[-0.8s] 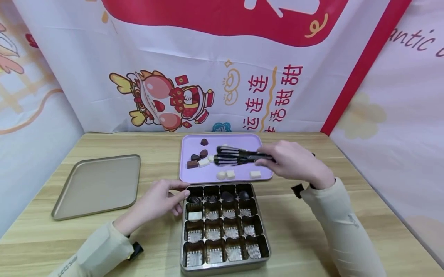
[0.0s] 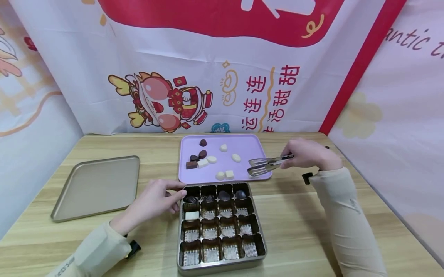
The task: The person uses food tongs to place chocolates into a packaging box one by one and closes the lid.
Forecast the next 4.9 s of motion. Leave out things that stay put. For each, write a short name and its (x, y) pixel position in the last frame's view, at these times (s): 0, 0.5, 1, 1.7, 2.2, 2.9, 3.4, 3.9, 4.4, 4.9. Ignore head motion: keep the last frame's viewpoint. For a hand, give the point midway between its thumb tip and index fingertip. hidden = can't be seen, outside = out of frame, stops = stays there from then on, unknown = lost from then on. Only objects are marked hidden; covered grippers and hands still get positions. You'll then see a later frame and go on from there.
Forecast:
metal food tongs: (274, 162) (271, 163) (264, 158) (245, 170) (235, 193) (238, 187) (254, 162) (252, 164) stops
square white chocolate: (253, 171) (253, 169) (243, 162) (219, 175) (210, 205) (209, 215) stops
right hand: (279, 168) (276, 168) (266, 163) (254, 173) (246, 193) (247, 189) (258, 166) (257, 169) stops

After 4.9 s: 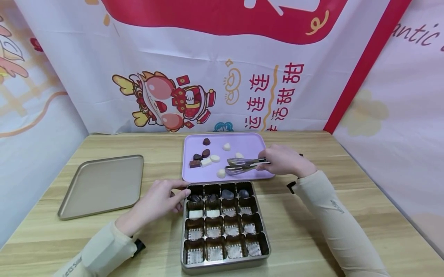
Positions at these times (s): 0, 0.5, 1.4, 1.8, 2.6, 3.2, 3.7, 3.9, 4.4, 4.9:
metal food tongs: (253, 164) (255, 160) (257, 191) (256, 193) (246, 163) (245, 169) (250, 165) (252, 162) (257, 158) (271, 154)
small square white chocolate: (232, 169) (233, 164) (229, 202) (229, 210) stops
round white chocolate: (221, 173) (221, 173) (221, 173) (221, 173) (221, 173) (222, 174) (226, 170) (228, 167) (231, 163) (242, 158)
right hand: (257, 168) (259, 165) (267, 193) (267, 195) (250, 169) (248, 172) (253, 169) (253, 168) (258, 163) (275, 162)

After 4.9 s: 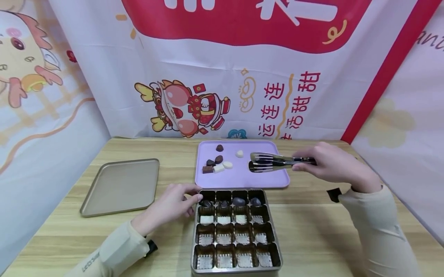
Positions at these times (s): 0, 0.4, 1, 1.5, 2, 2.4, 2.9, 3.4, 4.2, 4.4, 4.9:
metal food tongs: (284, 162) (289, 189) (286, 199) (281, 174) (240, 159) (227, 159) (226, 161) (230, 162) (238, 160) (243, 159) (250, 165)
round white chocolate: (255, 165) (256, 199) (257, 213) (256, 218) stops
rectangular brown chocolate: (207, 169) (207, 169) (207, 169) (207, 169) (207, 169) (207, 169) (207, 168) (209, 167) (214, 162) (218, 161) (224, 166)
right hand: (289, 170) (294, 191) (295, 202) (283, 177) (246, 162) (230, 160) (229, 163) (233, 165) (242, 165) (247, 165) (259, 170)

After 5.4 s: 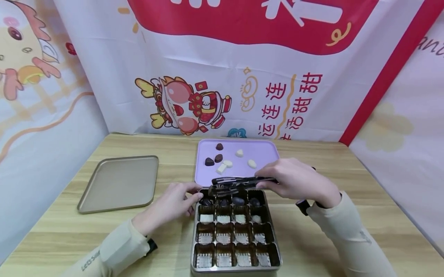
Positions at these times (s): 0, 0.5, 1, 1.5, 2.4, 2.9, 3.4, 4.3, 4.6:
metal food tongs: (246, 184) (237, 208) (236, 213) (234, 216) (251, 162) (231, 151) (228, 155) (239, 153) (243, 156)
rectangular brown chocolate: (218, 189) (207, 222) (206, 229) (205, 235) stops
dark heart-shaped chocolate: (210, 162) (210, 162) (210, 162) (210, 162) (210, 162) (210, 162) (210, 159) (218, 155) (222, 157)
right hand: (257, 187) (252, 207) (247, 214) (246, 216) (255, 168) (235, 156) (231, 159) (242, 159) (248, 161)

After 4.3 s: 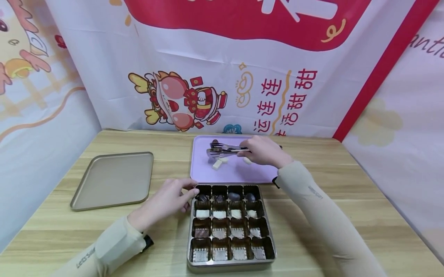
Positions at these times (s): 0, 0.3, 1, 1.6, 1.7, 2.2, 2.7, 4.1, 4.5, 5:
metal food tongs: (234, 150) (239, 153) (250, 158) (246, 177) (246, 180) (248, 201) (249, 209) (240, 141) (233, 145) (233, 146)
dark heart-shaped chocolate: (214, 152) (218, 154) (226, 160) (220, 181) (219, 185) (220, 214) (220, 226) (220, 232) stops
right hand: (238, 155) (244, 158) (257, 164) (256, 180) (257, 183) (262, 203) (259, 211) (244, 147) (235, 148) (235, 150)

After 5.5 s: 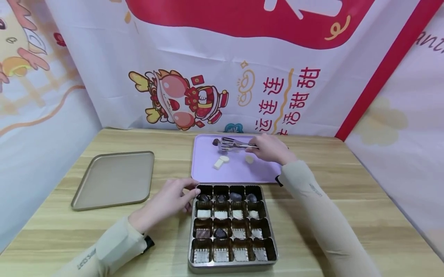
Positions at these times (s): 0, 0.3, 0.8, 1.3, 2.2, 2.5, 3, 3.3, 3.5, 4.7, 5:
metal food tongs: (243, 145) (249, 146) (261, 147) (272, 149) (271, 180) (268, 195) (270, 208) (271, 209) (270, 209) (243, 138) (235, 134)
oval brown chocolate: (225, 145) (230, 144) (240, 144) (248, 146) (241, 180) (239, 201) (240, 219) (240, 223) (240, 230) stops
right hand: (245, 151) (250, 152) (263, 154) (276, 156) (279, 185) (280, 200) (282, 210) (282, 210) (280, 211) (247, 143) (236, 138)

